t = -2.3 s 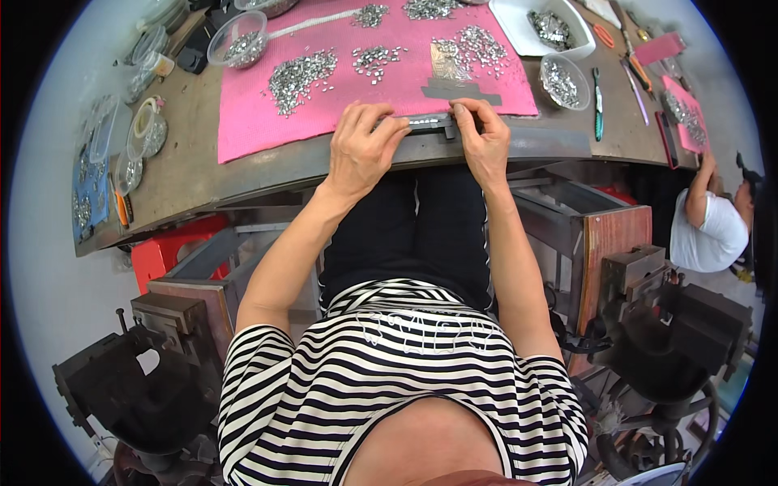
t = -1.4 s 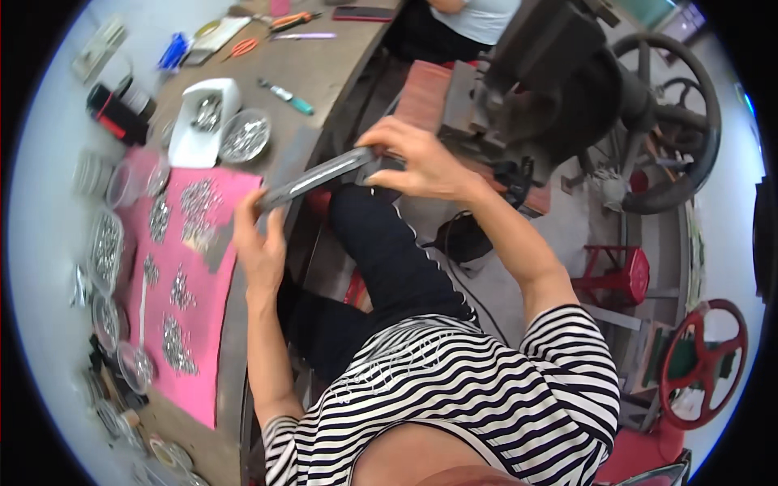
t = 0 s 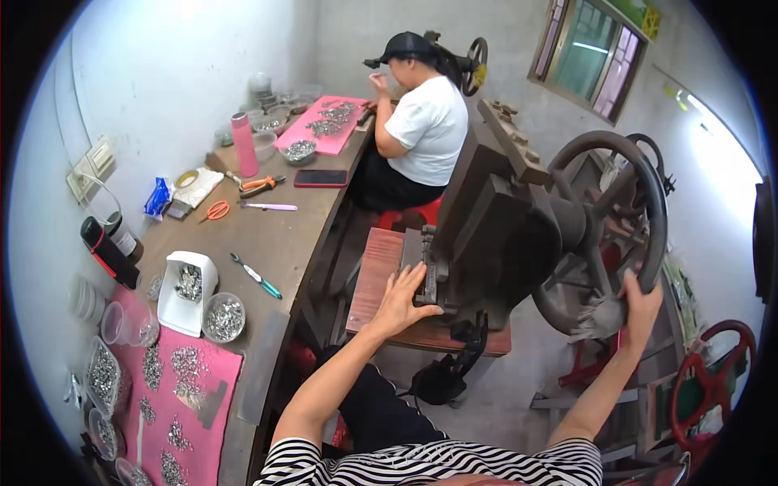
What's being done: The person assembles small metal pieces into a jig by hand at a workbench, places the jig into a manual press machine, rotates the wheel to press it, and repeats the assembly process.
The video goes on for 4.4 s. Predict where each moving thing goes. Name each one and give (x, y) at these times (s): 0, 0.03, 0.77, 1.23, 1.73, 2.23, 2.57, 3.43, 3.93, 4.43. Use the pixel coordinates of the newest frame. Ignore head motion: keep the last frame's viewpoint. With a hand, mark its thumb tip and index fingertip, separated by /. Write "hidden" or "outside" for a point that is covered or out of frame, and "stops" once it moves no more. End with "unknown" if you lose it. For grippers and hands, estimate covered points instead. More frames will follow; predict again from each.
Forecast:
dark hinged metal jig: (429, 279) (429, 279) (435, 272) (440, 276) (433, 269) (418, 288) (270, 398) (200, 456) (208, 483) outside
dark press handwheel: (599, 228) (600, 227) (595, 228) (598, 228) (598, 225) (572, 286) stops
left hand: (441, 312)/(422, 264) (442, 311)/(423, 263) (448, 298)/(430, 250) (446, 301)/(429, 254) (424, 246)/(426, 228) (420, 293)/(415, 278) (293, 384)/(277, 374) (241, 445)/(225, 439) outside (232, 473)/(217, 470)
right hand: (626, 275)/(631, 275) (634, 262)/(637, 262) (641, 251)/(648, 257) (634, 269)/(648, 271) (671, 159)/(654, 156) (587, 250)/(588, 230) (328, 361)/(308, 339) (248, 425)/(226, 407) (242, 423)/(224, 409) (236, 414)/(222, 405)

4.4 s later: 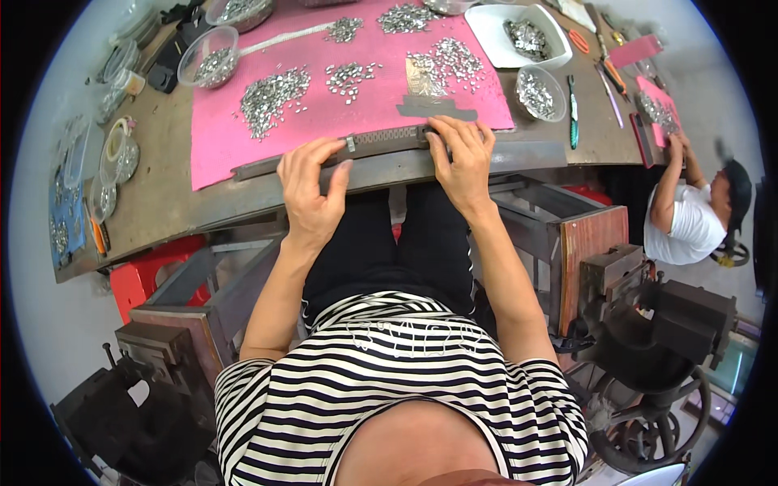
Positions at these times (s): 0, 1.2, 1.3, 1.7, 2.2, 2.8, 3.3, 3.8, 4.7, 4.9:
left hand: (344, 165)/(338, 144) (443, 65)/(435, 40) (449, 75)/(441, 50) (459, 129)/(459, 96) (437, 99)/(438, 88) (442, 99)/(438, 93) (392, 122)/(390, 117) (393, 141)/(391, 133) (364, 132)/(361, 124) (356, 135)/(353, 130)
right hand: (427, 138)/(433, 118) (454, 81)/(458, 58) (457, 95)/(457, 70) (469, 131)/(465, 102) (481, 108)/(479, 100) (476, 118)/(476, 111) (472, 116)/(475, 112) (410, 140)/(413, 133) (463, 102)/(465, 99) (418, 127)/(421, 122)

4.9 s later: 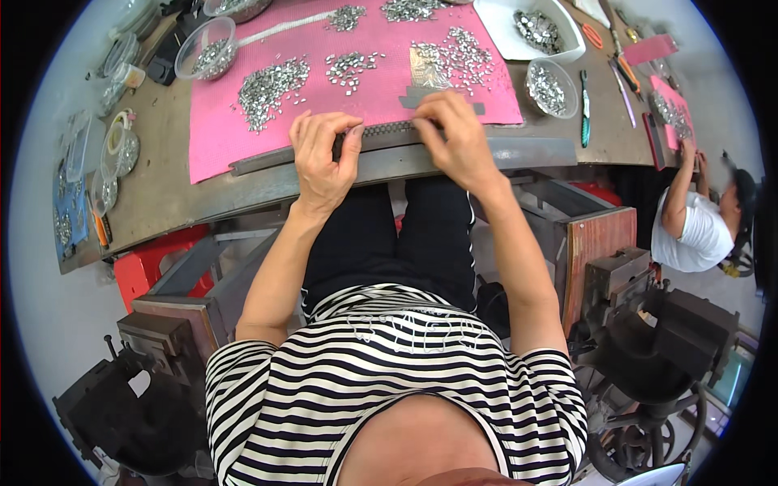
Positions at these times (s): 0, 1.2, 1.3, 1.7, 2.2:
left hand: (357, 128)/(354, 122) (299, 110)/(295, 105) (298, 112)/(293, 107) (304, 117)/(302, 113) (359, 141)/(357, 132)
right hand: (423, 120)/(426, 115) (319, 101)/(310, 98) (317, 102)/(309, 98) (352, 98)/(354, 91) (379, 137)/(380, 130)

